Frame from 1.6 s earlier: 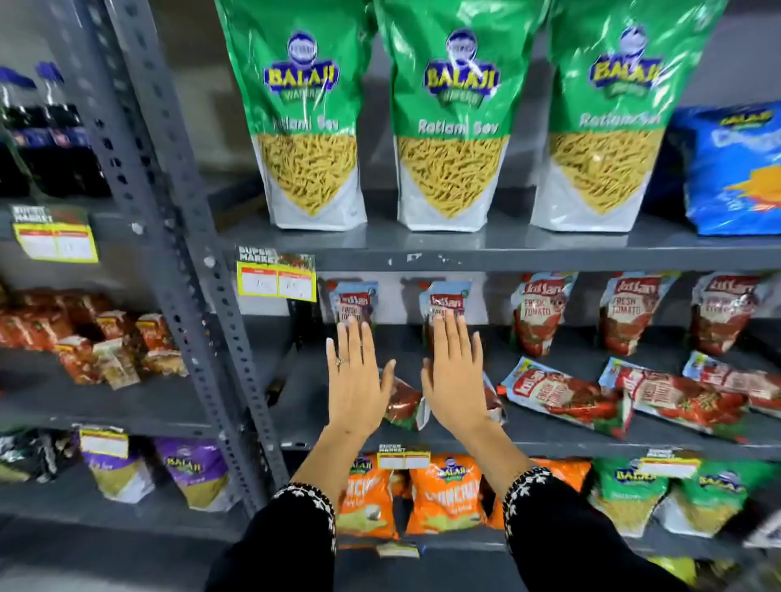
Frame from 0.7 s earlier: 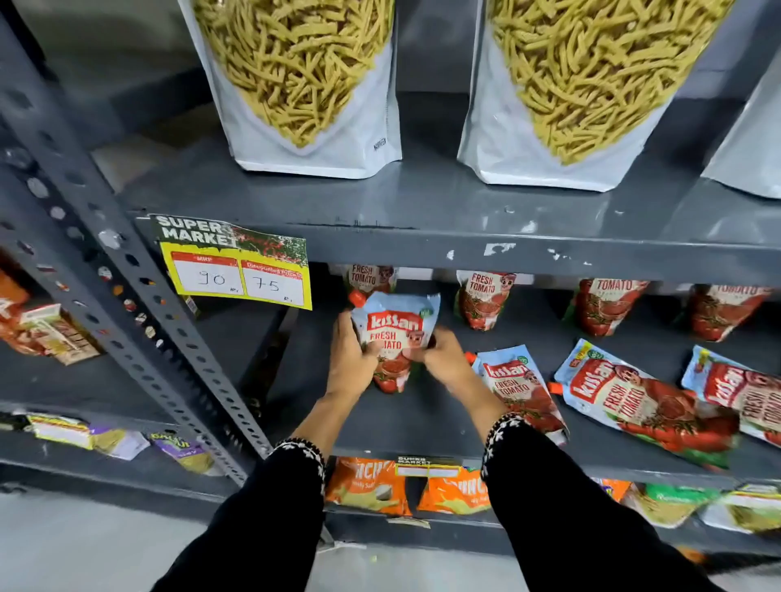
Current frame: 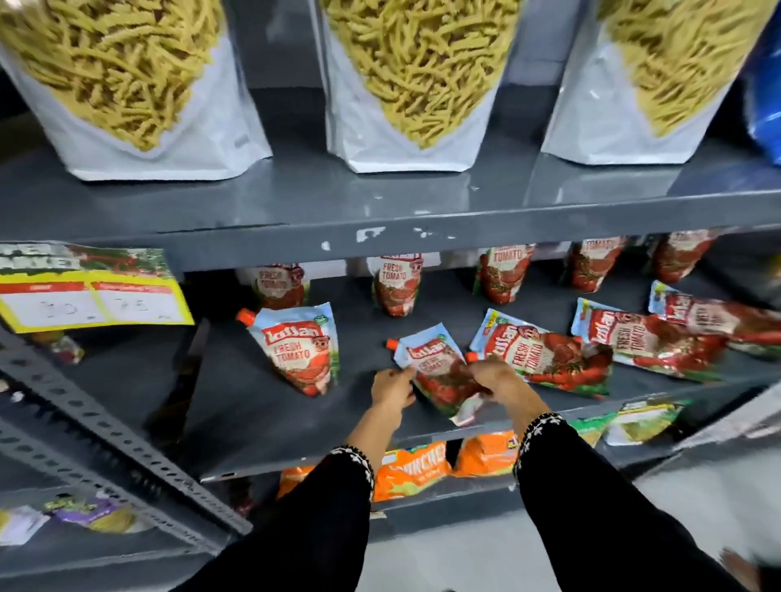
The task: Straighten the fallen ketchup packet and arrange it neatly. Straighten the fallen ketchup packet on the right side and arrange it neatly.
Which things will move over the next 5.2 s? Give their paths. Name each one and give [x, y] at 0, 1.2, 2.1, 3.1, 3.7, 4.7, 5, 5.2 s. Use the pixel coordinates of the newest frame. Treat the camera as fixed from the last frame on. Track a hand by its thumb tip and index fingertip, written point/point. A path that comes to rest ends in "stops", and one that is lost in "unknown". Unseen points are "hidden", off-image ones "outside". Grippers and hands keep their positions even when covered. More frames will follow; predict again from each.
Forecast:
small Kissan ketchup pouch: [439, 371] [415, 343] stops
large Kissan ketchup pouch: [541, 354] [541, 354] [541, 310] stops
large Kissan ketchup pouch: [647, 341] [647, 341] [647, 341] [645, 326] [651, 300] [658, 298] stops
large Kissan ketchup pouch: [718, 320] [718, 320] [718, 320] [718, 320] [716, 321] [751, 290] stops
left hand: [415, 367]/[414, 375] [522, 357]/[511, 369] [502, 303]/[505, 309] [613, 316]/[621, 315] [649, 325]/[652, 335] [747, 288]/[718, 303] [742, 284]/[722, 303] [741, 282]/[717, 301]
right hand: [460, 369]/[464, 373] [582, 338]/[578, 339] [559, 343]/[550, 338] [680, 332]/[693, 335] [719, 292]/[703, 282] [774, 320]/[756, 293] [754, 321]/[746, 302] [750, 318]/[745, 303]

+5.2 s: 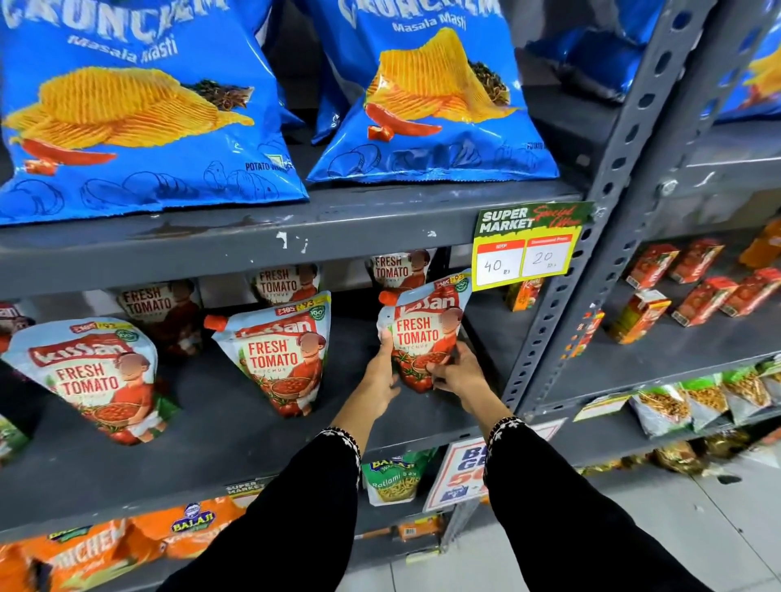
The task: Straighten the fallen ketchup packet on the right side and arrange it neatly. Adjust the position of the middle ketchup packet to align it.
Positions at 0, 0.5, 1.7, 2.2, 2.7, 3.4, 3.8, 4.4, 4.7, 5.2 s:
large Kissan ketchup pouch: [95, 380] [95, 380] [95, 380] [95, 380] [95, 380] [93, 381] [105, 380] [127, 382] stops
large Kissan ketchup pouch: [279, 355] [279, 355] [293, 351] [300, 352] [310, 350] [321, 353] stops
large Kissan ketchup pouch: [423, 332] [427, 334] [445, 336] stops
left hand: [388, 329]/[401, 347] [390, 335]/[401, 352] [238, 348]/[276, 363] [242, 349]/[276, 363] [192, 380]/[225, 403] [37, 377]/[93, 392] [64, 377]/[116, 390] [83, 379]/[130, 391] [83, 381]/[129, 392] outside/[48, 433]
right hand: [424, 368]/[436, 347] [426, 372]/[440, 350] [312, 355]/[317, 358] [319, 358]/[326, 361] [314, 377]/[337, 389] [125, 380]/[160, 369] [147, 377]/[146, 378] [167, 380]/[167, 380] [165, 381]/[166, 378] [133, 418]/[164, 427]

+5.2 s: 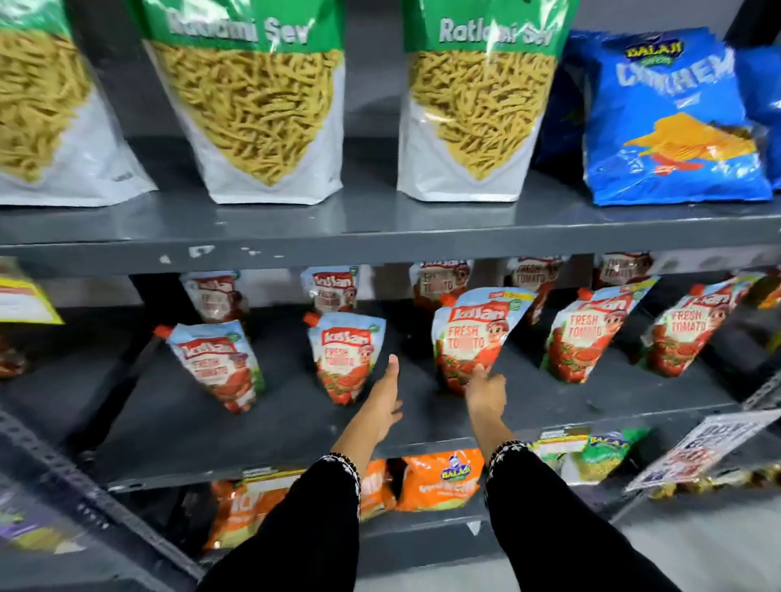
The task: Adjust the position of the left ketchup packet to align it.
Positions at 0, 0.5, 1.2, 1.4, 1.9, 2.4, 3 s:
small Kissan ketchup pouch: [345, 355] [342, 356] [328, 356] stops
left hand: [394, 354]/[394, 377] [283, 336]/[300, 357] [285, 337]/[314, 352] [279, 342]/[301, 362] [163, 361]/[209, 372] [141, 356]/[193, 363] [135, 367]/[174, 384]
right hand: [479, 368]/[484, 380] [366, 356]/[359, 356] [347, 347]/[344, 353] [361, 356]/[368, 365] [268, 364]/[273, 375] [242, 357]/[228, 372] [228, 373]/[228, 386]

